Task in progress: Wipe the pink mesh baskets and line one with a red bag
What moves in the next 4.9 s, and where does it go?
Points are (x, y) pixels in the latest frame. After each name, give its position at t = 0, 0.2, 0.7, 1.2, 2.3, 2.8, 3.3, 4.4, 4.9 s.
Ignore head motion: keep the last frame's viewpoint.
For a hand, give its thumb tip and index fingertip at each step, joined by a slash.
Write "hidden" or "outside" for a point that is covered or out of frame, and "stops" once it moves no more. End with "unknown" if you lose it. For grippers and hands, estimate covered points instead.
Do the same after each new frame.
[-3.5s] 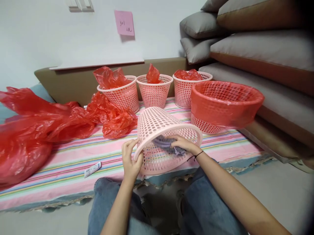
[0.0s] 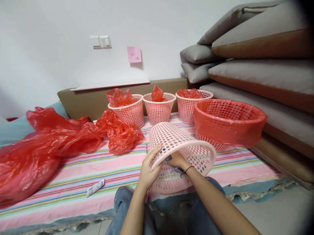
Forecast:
gray-purple cleaning cloth: (170, 159) (175, 170) (175, 149) (178, 162) (171, 168) (171, 168) (171, 166) (171, 176) (175, 179)
left hand: (161, 161)/(162, 147) (162, 161)/(164, 151) (163, 167)/(163, 151) (164, 169)/(166, 153) (161, 171)/(163, 155) (160, 171)/(162, 155) (160, 171)/(162, 155) stops
right hand: (168, 161)/(162, 154) (169, 168)/(161, 163) (174, 155)/(170, 145) (175, 159)/(167, 151) (163, 164)/(162, 154) (162, 165)/(161, 154) (163, 163)/(164, 151) (170, 191)/(171, 171) (183, 199)/(172, 180)

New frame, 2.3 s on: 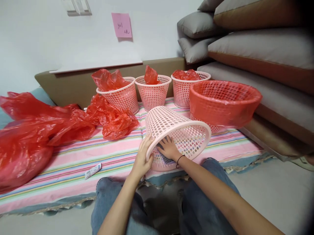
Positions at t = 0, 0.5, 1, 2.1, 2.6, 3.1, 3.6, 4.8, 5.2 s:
pink mesh basket: (175, 137) (174, 138) (173, 139) (173, 140) (173, 140) (174, 140) (173, 139) (172, 134) (168, 131)
gray-purple cleaning cloth: (164, 150) (165, 151) (165, 149) (164, 157) (168, 159) (174, 151) (163, 142) (160, 119) (155, 124)
left hand: (153, 153)/(155, 138) (153, 154)/(154, 138) (153, 154)/(154, 139) (151, 154)/(154, 140) (152, 155)/(154, 141) (152, 152)/(155, 138) (150, 152)/(153, 138) (151, 120)/(152, 112) (151, 120)/(153, 118)
right hand: (158, 147)/(156, 138) (156, 148)/(155, 138) (157, 147)/(158, 136) (164, 170)/(165, 153) (175, 176)/(166, 161) (175, 148)/(170, 142) (167, 149)/(161, 146) (162, 128)/(160, 114) (153, 129)/(145, 123)

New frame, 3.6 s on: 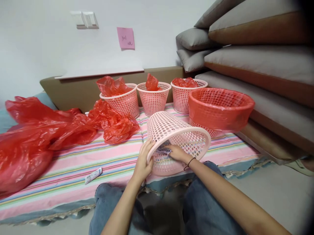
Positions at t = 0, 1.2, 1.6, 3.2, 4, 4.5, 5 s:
pink mesh basket: (175, 142) (174, 138) (170, 135) (170, 134) (170, 131) stops
gray-purple cleaning cloth: (164, 147) (162, 124) (156, 129) (159, 130) (156, 122) (156, 121) (162, 120)
left hand: (152, 156)/(156, 142) (154, 124)/(155, 116) (154, 124)/(156, 123) (154, 125)/(156, 118) (151, 122)/(149, 116) (151, 124)/(150, 117) (145, 126)/(144, 120)
right hand: (168, 153)/(162, 150) (163, 132)/(161, 119) (154, 133)/(146, 127) (158, 118)/(153, 120) (151, 126)/(155, 118) (153, 129)/(150, 119) (157, 122)/(160, 115)

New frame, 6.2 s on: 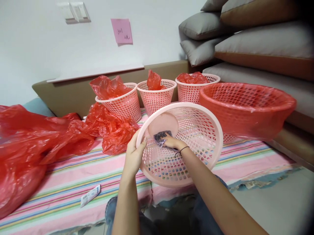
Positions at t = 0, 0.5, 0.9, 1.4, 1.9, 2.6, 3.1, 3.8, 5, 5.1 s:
pink mesh basket: (179, 144) (183, 154) (188, 157) (186, 156) (186, 156) (186, 153) (190, 155) (188, 155) (185, 154) (185, 154)
gray-purple cleaning cloth: (162, 143) (170, 159) (174, 174) (174, 172) (171, 172) (175, 162) (178, 159) (179, 159) (183, 169) (183, 171)
left hand: (148, 138)/(146, 128) (152, 148)/(153, 138) (158, 157)/(159, 144) (154, 156)/(155, 143) (157, 156)/(158, 143) (156, 155)/(157, 142) (160, 156)/(162, 144) (160, 156)/(162, 144) (179, 163)/(190, 166) (180, 163)/(191, 167)

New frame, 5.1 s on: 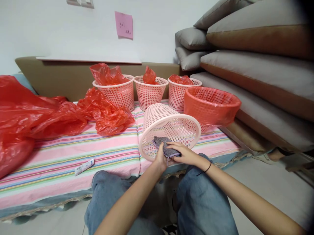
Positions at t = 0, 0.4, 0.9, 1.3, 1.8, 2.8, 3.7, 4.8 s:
pink mesh basket: (168, 133) (168, 133) (168, 133) (168, 133) (172, 134) (178, 132) (177, 131) (171, 133)
gray-purple cleaning cloth: (166, 147) (167, 145) (172, 144) (169, 138) (166, 139) (169, 141) hidden (164, 138)
left hand: (164, 142)/(172, 146) (172, 147)/(173, 145) (184, 161)/(176, 143) (159, 146)/(162, 138) (149, 142)/(148, 130) (161, 146)/(152, 132) (161, 147)/(161, 134) (145, 141)/(154, 130)
right hand: (174, 157)/(165, 148) (169, 143)/(166, 139) (169, 140)/(167, 138) (167, 130)/(164, 126) (165, 142)/(156, 138) (163, 141)/(159, 135) (159, 137)/(155, 134) (155, 142)/(149, 135)

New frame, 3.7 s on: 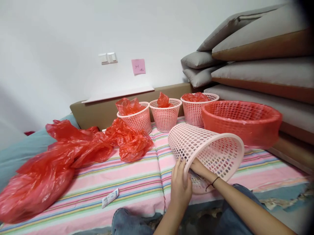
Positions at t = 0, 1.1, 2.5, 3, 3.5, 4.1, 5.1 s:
pink mesh basket: (204, 155) (196, 161) (196, 161) (196, 161) (196, 161) (192, 160) (194, 161)
gray-purple cleaning cloth: hidden (189, 163) hidden hidden hidden (179, 156) (178, 159)
left hand: (187, 177)/(185, 160) (169, 171)/(177, 159) (167, 170)/(175, 157) (167, 171)/(175, 158) (168, 169)/(173, 157) (163, 162)/(164, 153) (166, 163)/(168, 154)
right hand: (183, 162)/(178, 158) (179, 167)/(172, 159) unknown

